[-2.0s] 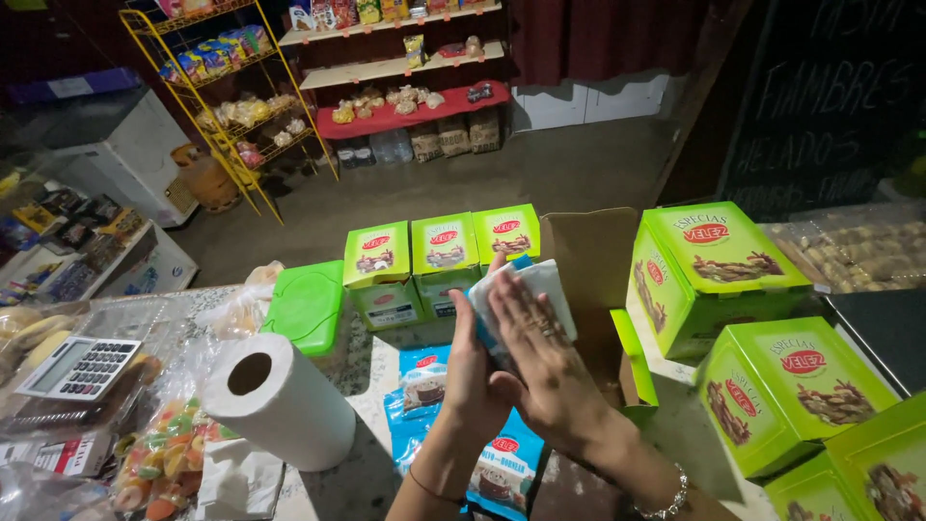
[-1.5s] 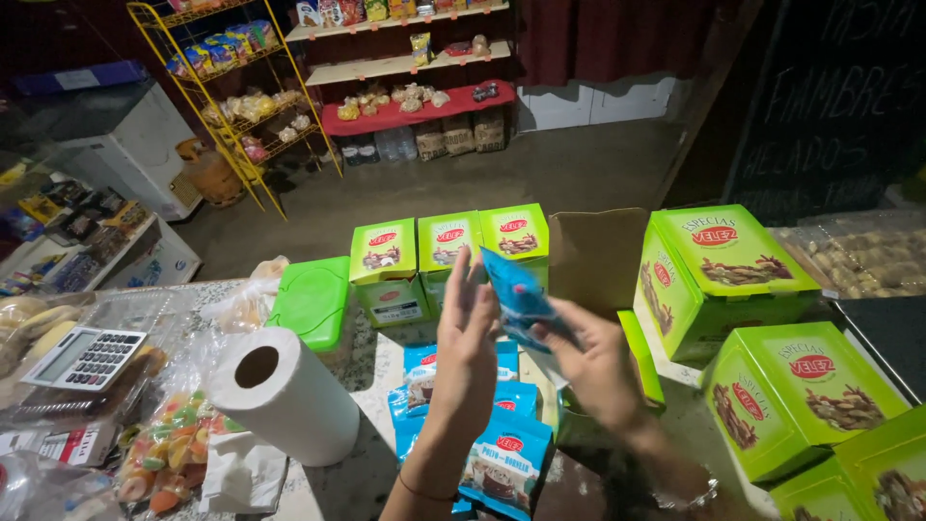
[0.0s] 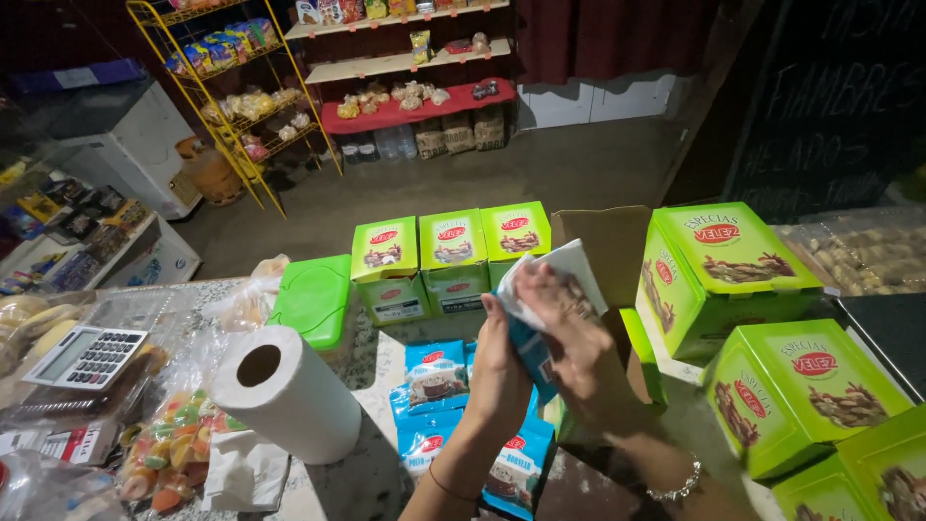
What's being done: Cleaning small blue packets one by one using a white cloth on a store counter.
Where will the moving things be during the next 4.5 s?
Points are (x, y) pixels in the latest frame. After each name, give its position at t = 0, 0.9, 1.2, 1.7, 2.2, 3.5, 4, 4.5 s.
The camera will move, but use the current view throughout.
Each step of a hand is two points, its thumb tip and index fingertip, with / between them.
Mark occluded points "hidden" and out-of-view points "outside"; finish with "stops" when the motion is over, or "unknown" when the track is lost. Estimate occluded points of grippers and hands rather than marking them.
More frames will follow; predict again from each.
small blue packet: (532, 336) (531, 319) (519, 299) (507, 296) (496, 306) (491, 308) (534, 319) (634, 320)
white cloth: (553, 285) (589, 262) (522, 320) (523, 317) (556, 272) (580, 265) (559, 351) (669, 295)
left hand: (492, 297)/(548, 278) (474, 283)/(504, 247) (458, 284)/(486, 245) (450, 282)/(477, 242) (435, 282)/(472, 266) (443, 284)/(504, 260) (460, 343)/(500, 262) (488, 302)/(500, 263)
right hand: (523, 332)/(529, 291) (605, 295)/(606, 244) (520, 372)/(484, 327) (503, 374)/(478, 341) (573, 302)/(563, 259) (597, 296)/(582, 261) (527, 361)/(527, 315) (638, 307)/(649, 261)

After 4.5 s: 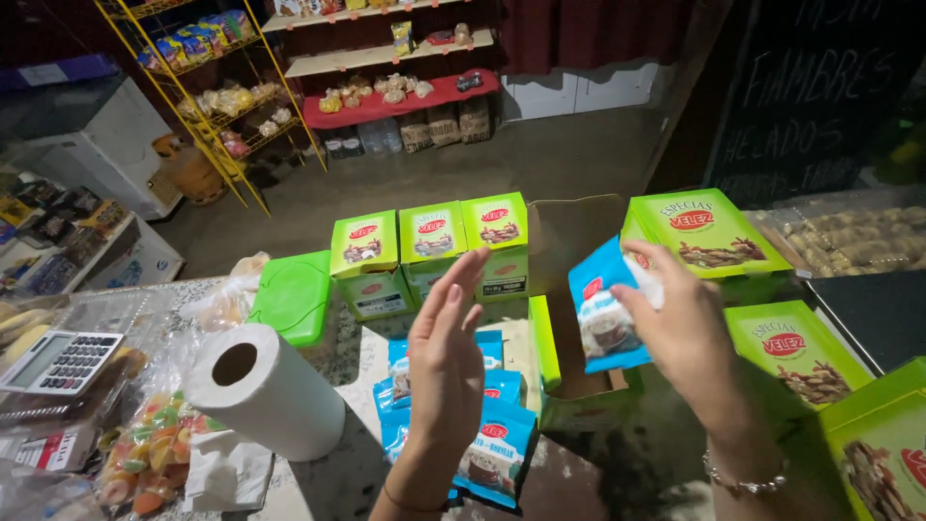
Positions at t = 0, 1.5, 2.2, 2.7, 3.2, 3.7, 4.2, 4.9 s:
small blue packet: (611, 307) (586, 371) stops
small blue packet: (401, 370) (421, 364) (454, 300) (518, 295) (507, 313) (490, 311) (494, 314) (509, 327)
white cloth: (645, 281) (619, 274) (583, 273) (544, 358) (546, 371) (551, 353) (515, 290) (534, 267)
left hand: (463, 293)/(476, 254) (432, 353)/(392, 346) (464, 300)/(439, 297) (512, 308)/(444, 238) (486, 303)/(432, 244) (470, 280)/(503, 309) (442, 287)/(479, 254) (459, 295)/(513, 307)
right hand: (615, 294)/(625, 248) (624, 280)/(625, 249) (571, 275)/(574, 248) (521, 329)/(519, 298) (517, 333)/(511, 309) (523, 324)/(526, 316) (550, 332)/(529, 301) (564, 304)/(521, 266)

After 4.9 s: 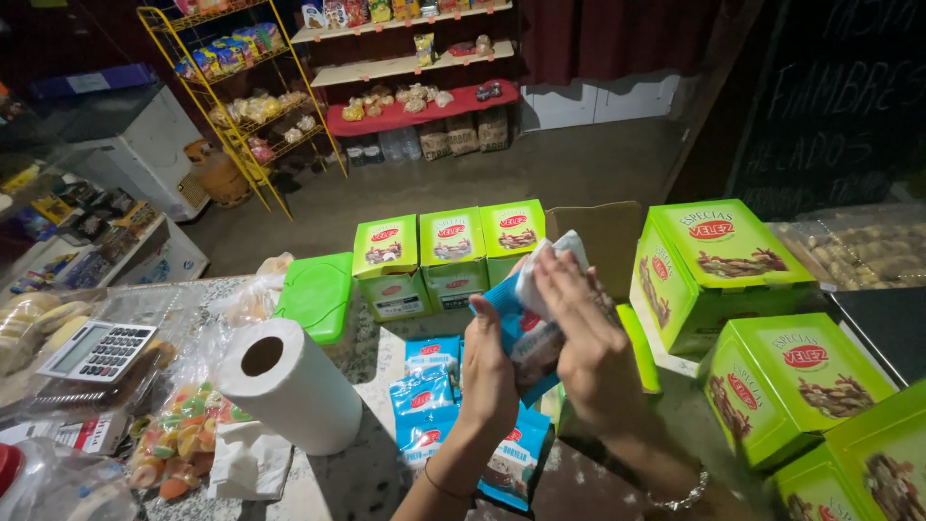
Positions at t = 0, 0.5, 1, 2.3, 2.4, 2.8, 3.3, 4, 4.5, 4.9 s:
small blue packet: (527, 330) (534, 309) (515, 336) (500, 301) (491, 300) (486, 314) (468, 297) (446, 299) (461, 302) (467, 299)
white cloth: (553, 272) (531, 308) (530, 298) (542, 304) (528, 312) (558, 299) (517, 322) (492, 341) (500, 325) (500, 324)
left hand: (478, 296)/(531, 311) (450, 306)/(515, 270) (464, 303)/(528, 279) (459, 292)/(497, 253) (443, 290)/(476, 249) (424, 284)/(463, 241) (402, 284)/(438, 239) (370, 282)/(407, 240) (414, 266)/(467, 277) (410, 267)/(492, 252)
right hand: (581, 309)/(540, 270) (537, 342)/(509, 309) (526, 358)/(490, 306) (523, 349)/(486, 327) (531, 370)/(476, 333) (537, 339)/(516, 309) (529, 384)/(464, 340) (497, 400)/(445, 364) (503, 389)/(457, 359) (504, 377)/(459, 351)

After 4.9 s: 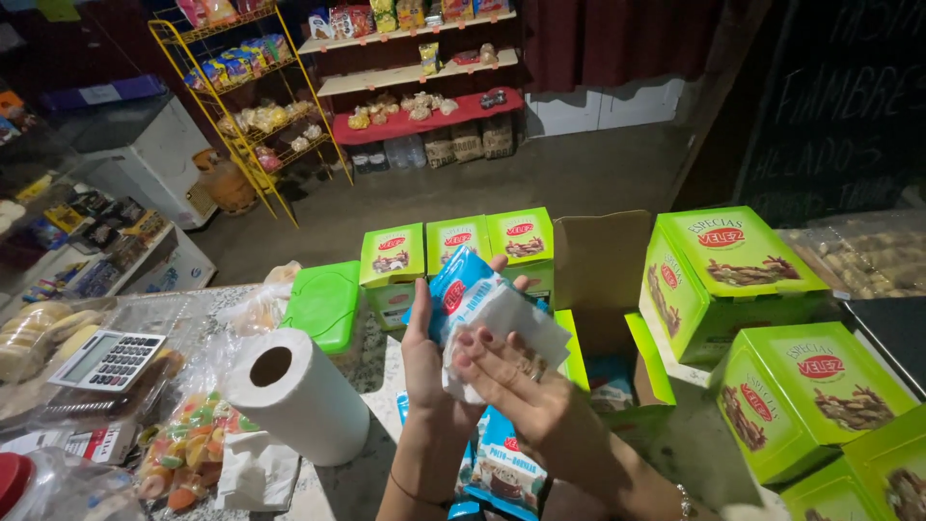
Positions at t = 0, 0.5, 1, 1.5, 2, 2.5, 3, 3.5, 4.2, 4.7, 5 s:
small blue packet: (476, 308) (486, 315) (468, 303) (472, 300) (515, 308) (493, 304) (526, 310) (523, 326) (533, 331) (526, 327) (522, 322)
white cloth: (509, 333) (560, 278) (509, 343) (517, 327) (557, 300) (517, 298) (532, 365) (584, 357) (554, 305) (563, 286) (575, 282)
left hand: (419, 275)/(501, 261) (425, 280)/(507, 261) (390, 288)/(494, 257) (396, 287)/(504, 257) (465, 304)/(554, 291) (430, 298)/(475, 347) (461, 306)/(494, 253) (495, 293)/(491, 257) (522, 306)/(540, 282) (489, 301)/(521, 308) (468, 295)/(499, 284)
right hand: (513, 387)/(468, 361) (596, 304)/(570, 264) (487, 402)/(476, 365) (519, 372)/(486, 331) (512, 430)/(503, 307) (506, 419)/(517, 296) (533, 347)/(526, 323) (526, 327)/(547, 328) (545, 365)/(531, 321) (553, 332)/(551, 303) (598, 306)/(572, 298)

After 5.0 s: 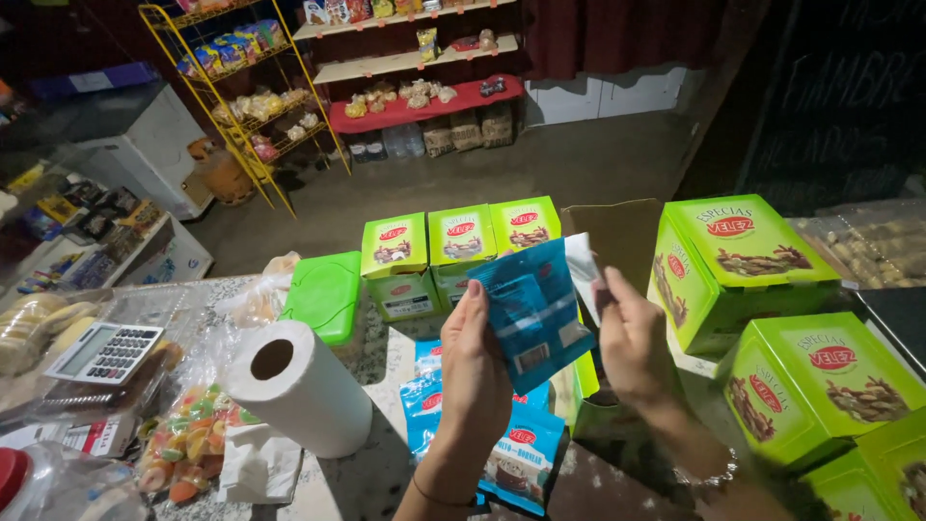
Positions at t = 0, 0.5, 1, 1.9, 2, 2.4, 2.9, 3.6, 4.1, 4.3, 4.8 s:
small blue packet: (531, 314) (541, 314) (526, 293) (523, 298) (523, 298) (529, 311) (499, 290) (477, 287) (478, 290) (481, 293) (497, 298)
white cloth: (583, 272) (603, 296) (535, 318) (558, 293) (550, 296) (573, 273) (514, 333) (528, 345) (541, 336) (562, 322) (524, 298)
left hand: (475, 286)/(506, 275) (501, 286)/(533, 255) (468, 287)/(492, 243) (487, 296)/(509, 251) (488, 298)/(506, 252) (460, 290)/(478, 242) (428, 283)/(456, 236) (403, 285)/(429, 241) (411, 287)/(438, 242) (412, 287)/(439, 242) (445, 296)/(447, 243)
right hand: (607, 297)/(579, 289) (588, 312)/(584, 282) (508, 379)/(498, 341) (520, 351)/(530, 282) (520, 351)/(538, 274) (589, 304)/(579, 269) (524, 378)/(493, 335) (495, 380)/(505, 367) (526, 376)/(518, 357) (549, 358)/(541, 345) (560, 350)/(538, 311)

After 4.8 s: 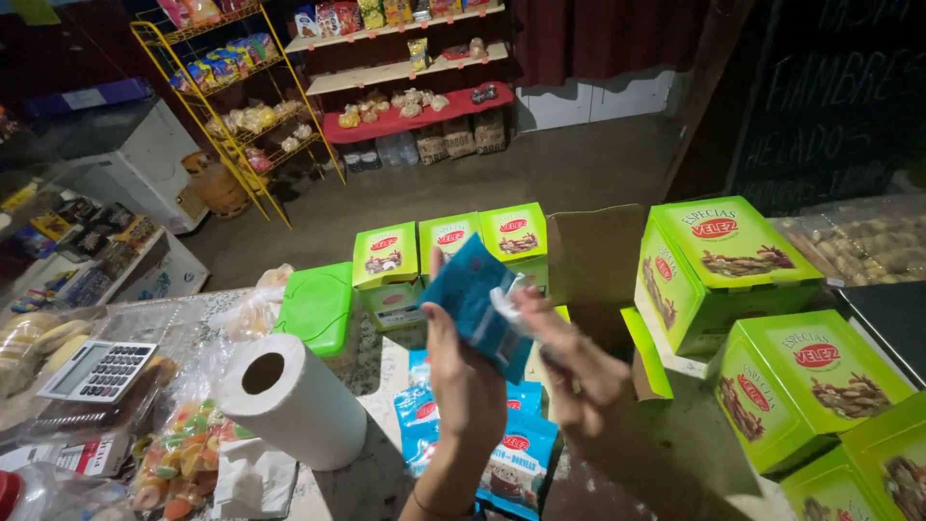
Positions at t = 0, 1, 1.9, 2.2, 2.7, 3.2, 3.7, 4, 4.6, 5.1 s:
small blue packet: (482, 305) (551, 312) (513, 292) (522, 308) (584, 318) (605, 354) (599, 376) (599, 376) hidden hidden
white cloth: (509, 304) (613, 272) (533, 296) (566, 267) (617, 265) (596, 315) (600, 307) (591, 319) (586, 334) (582, 345)
left hand: (431, 305)/(433, 252) (513, 296)/(494, 260) (485, 302)/(516, 280) (463, 297)/(493, 271) (523, 302)/(522, 273) (493, 292)/(495, 266) (497, 292)/(497, 266) (524, 300)/(526, 273) (561, 374)/(575, 357) (566, 371)/(563, 360)
right hand: (546, 354)/(524, 317) (591, 307)/(591, 291) (532, 340)/(521, 291) (583, 292)/(562, 291) (600, 307)/(605, 289) (597, 348)/(590, 318) (634, 329)/(620, 323) (612, 350)/(581, 297) (601, 365)/(588, 373) (611, 360)/(581, 348)

